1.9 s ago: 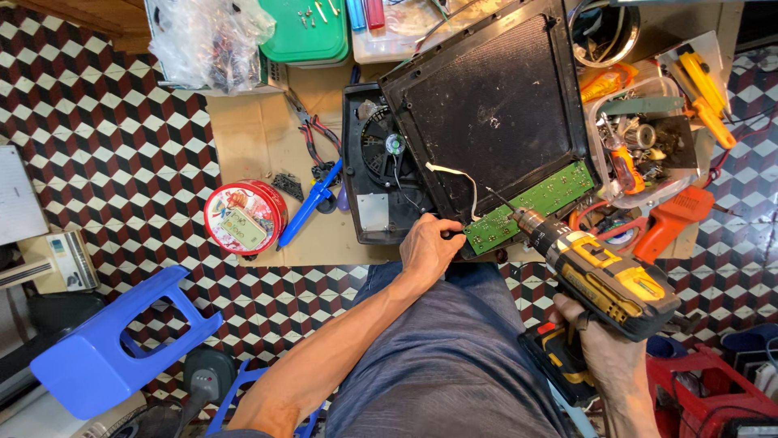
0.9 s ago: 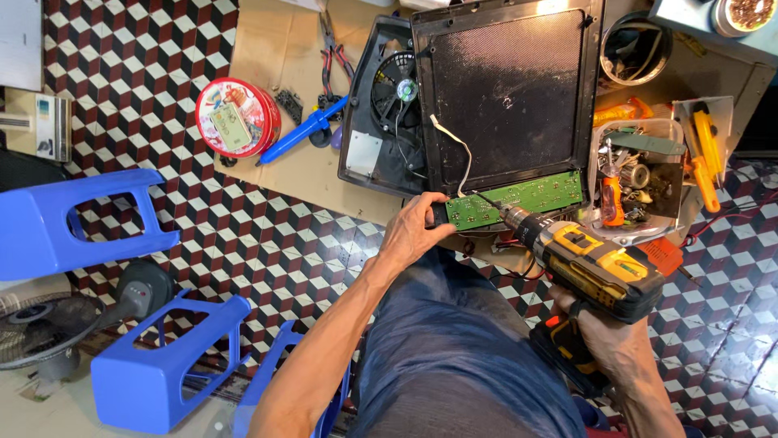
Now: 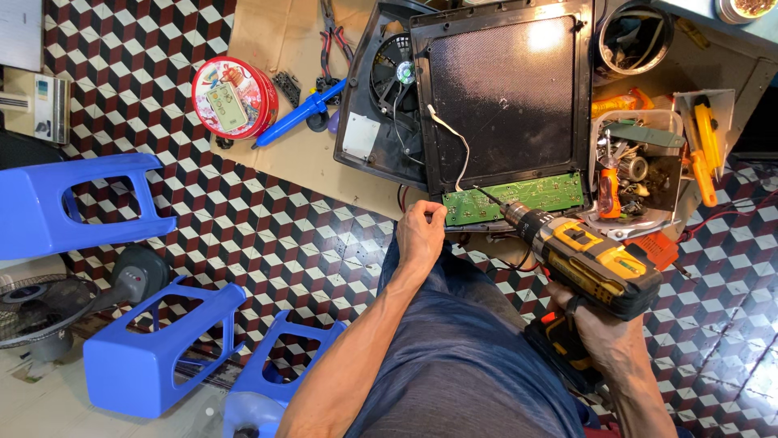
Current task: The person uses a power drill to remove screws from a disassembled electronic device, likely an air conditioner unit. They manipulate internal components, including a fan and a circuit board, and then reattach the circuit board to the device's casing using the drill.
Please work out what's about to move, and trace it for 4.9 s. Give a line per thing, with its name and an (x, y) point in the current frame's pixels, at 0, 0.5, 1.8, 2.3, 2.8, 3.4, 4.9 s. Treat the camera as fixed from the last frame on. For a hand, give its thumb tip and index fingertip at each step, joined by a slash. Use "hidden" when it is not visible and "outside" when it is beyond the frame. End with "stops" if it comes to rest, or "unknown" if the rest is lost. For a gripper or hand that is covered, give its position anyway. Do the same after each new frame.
yellow and black cordless drill: (588, 260) (580, 254) (557, 249) (566, 252) (562, 253) (558, 254) (531, 214)
left hand: (444, 208)/(437, 210) (445, 205)/(439, 198) (447, 200)/(444, 194) (447, 201)/(443, 197) stops
right hand: (560, 292)/(560, 273) (553, 287)/(550, 267) (537, 284)/(537, 254) (537, 283)/(541, 259) (533, 284)/(539, 258) (539, 290)/(543, 259) (503, 257)/(517, 237)

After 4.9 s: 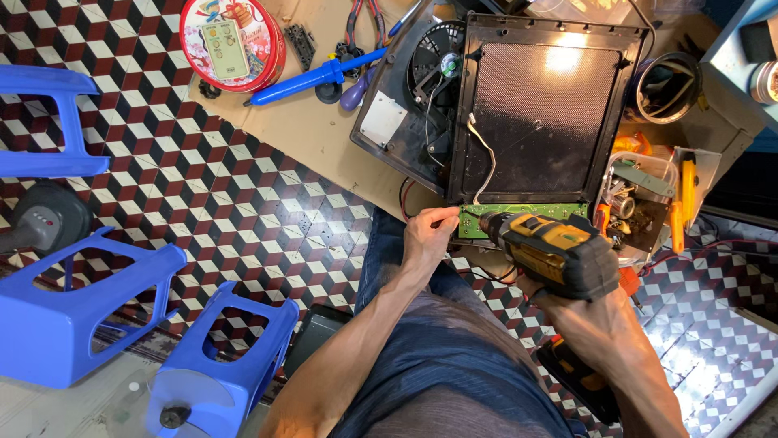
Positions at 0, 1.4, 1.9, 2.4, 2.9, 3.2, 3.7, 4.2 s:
yellow and black cordless drill: (553, 249) (550, 244) (549, 242) (550, 241) (632, 302) (715, 370) (667, 353) (673, 347)
black square cover panel: (539, 127) (539, 127) (539, 127) (539, 127) (523, 134) (534, 135) (538, 129) (533, 124)
left hand: (454, 220)/(454, 211) (452, 222)/(452, 210) (450, 221)/(452, 210) (452, 220)/(451, 208) (452, 220)/(443, 204) (507, 246)/(514, 218) (529, 244)/(542, 207) (521, 239)/(536, 205)
right hand: (521, 287)/(532, 267) (531, 279)/(528, 260) (524, 276)/(533, 265) (526, 284)/(535, 268) (582, 323)/(590, 302) (654, 364)/(661, 343) (628, 348)/(633, 330) (639, 341)/(643, 322)

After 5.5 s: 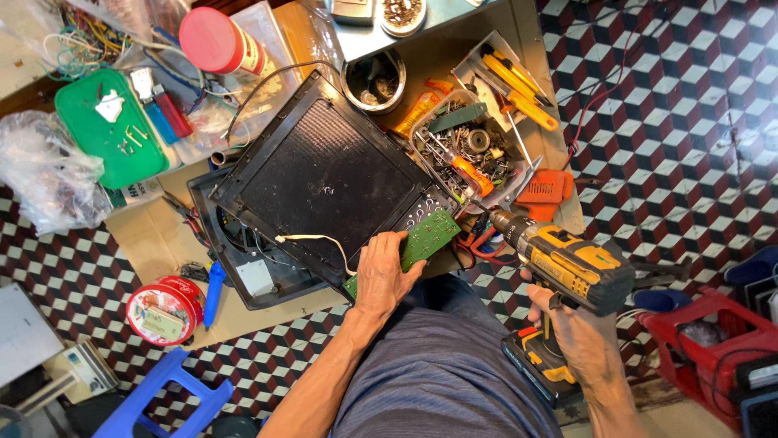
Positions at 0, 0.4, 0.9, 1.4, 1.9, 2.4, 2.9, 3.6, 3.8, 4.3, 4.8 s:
yellow and black cordless drill: (571, 264) (568, 271) (565, 273) (559, 270) (554, 269) (551, 266) (520, 239) (512, 238) (516, 244) (550, 284) (559, 315)
left hand: (421, 264)/(405, 232) (415, 257)/(395, 229) (414, 258)/(393, 230) (416, 256)/(395, 227) (416, 256)/(396, 226) (417, 254)/(397, 225) (415, 251)/(396, 221) (416, 251)/(396, 220) (418, 251)/(396, 218) (421, 206)/(430, 209) (438, 229)/(446, 229)
right hand: (532, 290)/(533, 265) (531, 296)/(531, 270) (528, 297)/(530, 270) (525, 297)/(525, 273) (521, 297)/(521, 270) (518, 294)/(515, 268) (492, 267)/(492, 247) (486, 266)/(488, 255) (490, 273)/(491, 261) (514, 309)/(515, 306) (522, 344)/(526, 329)

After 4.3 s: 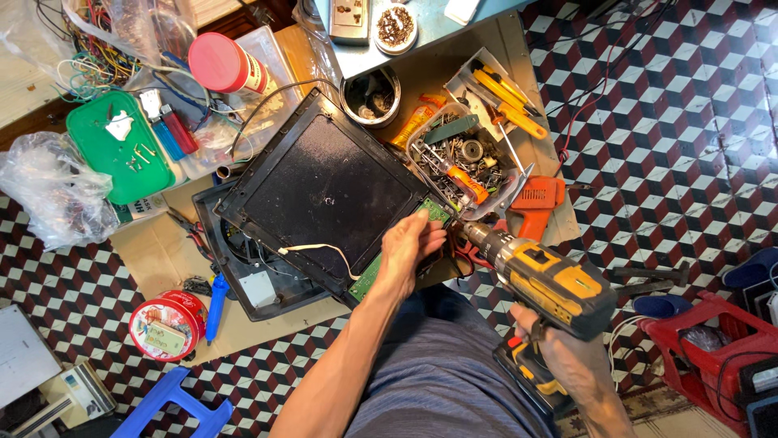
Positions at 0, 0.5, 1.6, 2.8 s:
yellow and black cordless drill: (550, 283) (559, 315) (554, 286) (555, 273)
left hand: (422, 210)/(430, 214) (438, 233)/(446, 233) (430, 254)/(408, 220) (428, 253)/(409, 223)
right hand: (515, 308)/(516, 307) (524, 345)/(527, 330) (527, 313)/(531, 308) (526, 309)/(539, 294)

